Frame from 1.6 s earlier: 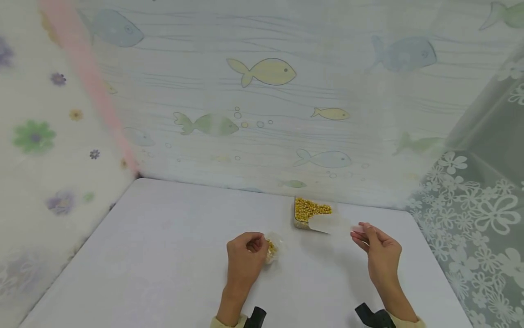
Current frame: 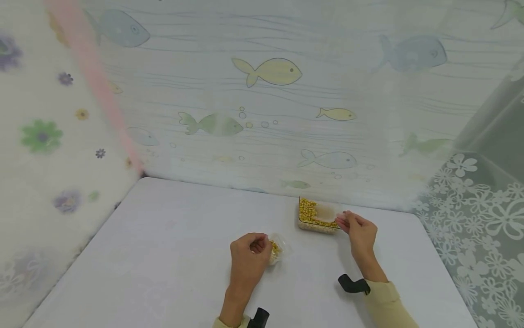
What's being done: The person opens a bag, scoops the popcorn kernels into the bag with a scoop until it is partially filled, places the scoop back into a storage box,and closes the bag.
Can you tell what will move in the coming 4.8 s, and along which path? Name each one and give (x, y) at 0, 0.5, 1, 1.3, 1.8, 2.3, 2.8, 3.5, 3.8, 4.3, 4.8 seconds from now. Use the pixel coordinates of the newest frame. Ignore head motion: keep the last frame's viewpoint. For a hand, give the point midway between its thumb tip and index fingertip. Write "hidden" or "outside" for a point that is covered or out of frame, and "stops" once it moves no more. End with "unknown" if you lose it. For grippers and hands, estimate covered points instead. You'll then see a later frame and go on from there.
translucent plastic scoop: (327, 213) (326, 214) (328, 213) (328, 213) (328, 215) (317, 234) (300, 249) (294, 245) (292, 245) (292, 245) (296, 242)
right hand: (343, 211) (345, 214) (349, 219) (350, 220) (351, 222) (343, 234) (325, 244) (318, 238) (316, 237) (315, 237) (323, 233)

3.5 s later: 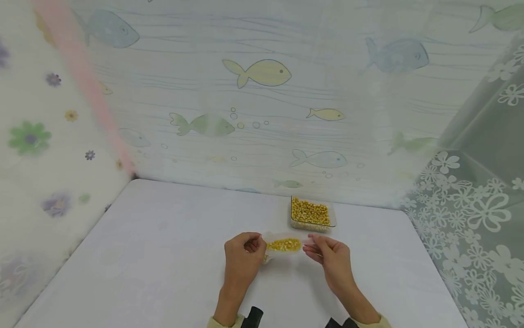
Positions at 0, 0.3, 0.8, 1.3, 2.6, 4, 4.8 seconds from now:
translucent plastic scoop: (286, 243) (284, 243) (284, 243) (288, 240) (326, 216) (316, 212) (313, 210)
right hand: (309, 235) (308, 235) (306, 234) (314, 230) (341, 209) (340, 219) (337, 217)

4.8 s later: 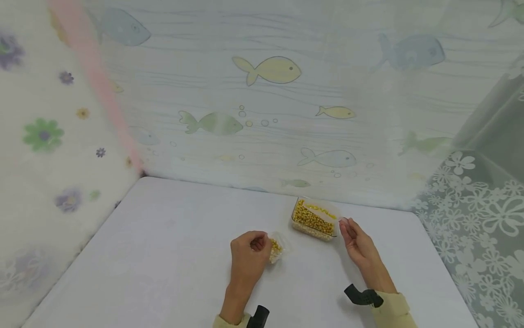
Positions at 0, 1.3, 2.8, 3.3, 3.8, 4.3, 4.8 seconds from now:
translucent plastic scoop: (321, 210) (292, 236) (288, 238) (291, 238) (334, 215) (331, 215) (324, 215)
right hand: (345, 218) (318, 234) (307, 229) (315, 229) (363, 211) (351, 212) (340, 213)

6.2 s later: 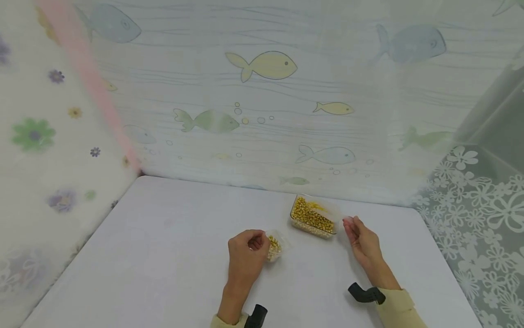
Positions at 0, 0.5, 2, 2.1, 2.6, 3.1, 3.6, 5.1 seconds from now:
translucent plastic scoop: (324, 210) (325, 211) (298, 239) (294, 239) (291, 239) (290, 241) (285, 241) (322, 218)
right hand: (349, 217) (350, 217) (322, 234) (320, 234) (316, 234) (311, 232) (304, 230) (349, 212)

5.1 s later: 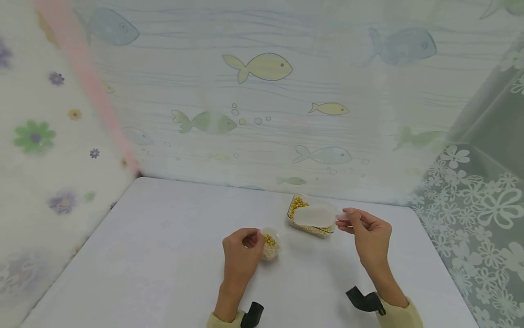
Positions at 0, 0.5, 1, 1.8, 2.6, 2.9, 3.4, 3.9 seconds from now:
translucent plastic scoop: (317, 216) (331, 216) (321, 217) (320, 216) (313, 216) (307, 226) (290, 236) (285, 236)
right hand: (344, 210) (351, 211) (338, 214) (341, 220) (337, 220) (332, 226) (317, 231) (309, 227)

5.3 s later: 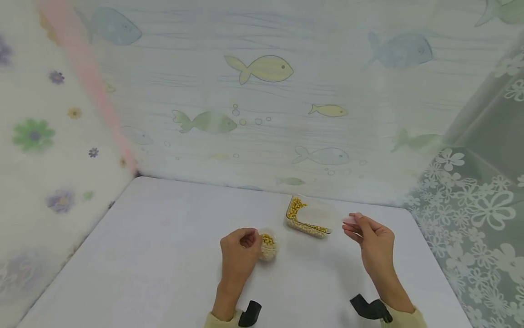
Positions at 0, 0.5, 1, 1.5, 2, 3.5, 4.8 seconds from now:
left hand: (256, 234) (258, 234) (257, 234) (257, 234) (258, 239) (262, 232) (266, 229)
right hand: (348, 214) (347, 212) (344, 214) (360, 219) (289, 244) (292, 236) (290, 231)

